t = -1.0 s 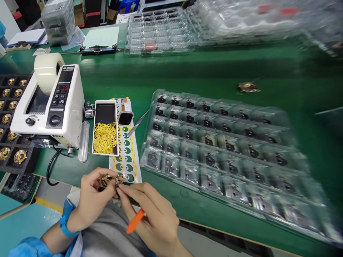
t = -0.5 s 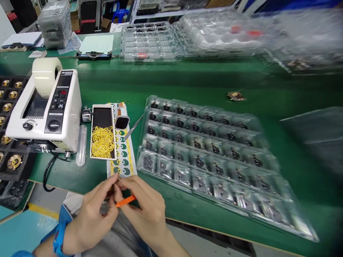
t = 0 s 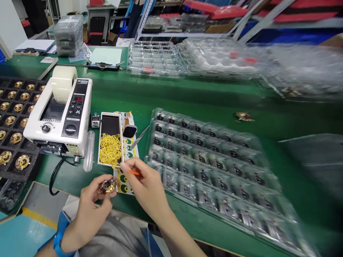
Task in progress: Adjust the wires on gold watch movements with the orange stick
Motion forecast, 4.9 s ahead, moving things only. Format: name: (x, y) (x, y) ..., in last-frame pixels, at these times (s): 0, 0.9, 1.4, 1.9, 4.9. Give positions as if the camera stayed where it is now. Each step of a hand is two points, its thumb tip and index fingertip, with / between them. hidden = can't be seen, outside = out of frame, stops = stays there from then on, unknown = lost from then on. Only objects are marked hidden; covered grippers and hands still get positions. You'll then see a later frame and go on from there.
orange stick: (133, 173) (114, 146) (156, 126) (154, 120) (197, 208)
gold watch movement: (108, 186) (112, 184) (113, 181) (113, 179) (123, 185)
left hand: (112, 194)/(112, 178) (119, 180)/(114, 180) unknown
right hand: (122, 169)/(125, 179) (119, 146)/(117, 148) (159, 125)/(159, 129) (155, 125)/(160, 126) (161, 180)/(152, 178)

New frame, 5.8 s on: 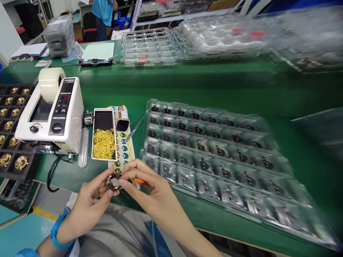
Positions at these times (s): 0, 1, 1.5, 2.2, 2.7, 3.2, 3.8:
orange stick: (139, 181) (128, 185) (126, 179) (122, 183) (136, 222) (134, 201) (134, 203)
gold watch movement: (114, 181) (114, 182) (112, 181) (111, 183) (110, 181) (111, 188) (110, 188)
left hand: (112, 189)/(112, 167) (120, 183)/(116, 171) (118, 178)/(113, 171) (114, 183)/(115, 185) (115, 179)/(106, 175) (117, 185)/(115, 178) (116, 189)/(114, 180)
right hand: (120, 177)/(120, 188) (121, 178)/(118, 183) (117, 175)/(118, 177) (123, 179)/(121, 185) (121, 202)/(109, 200) (121, 189)/(113, 185) (118, 188)/(115, 186)

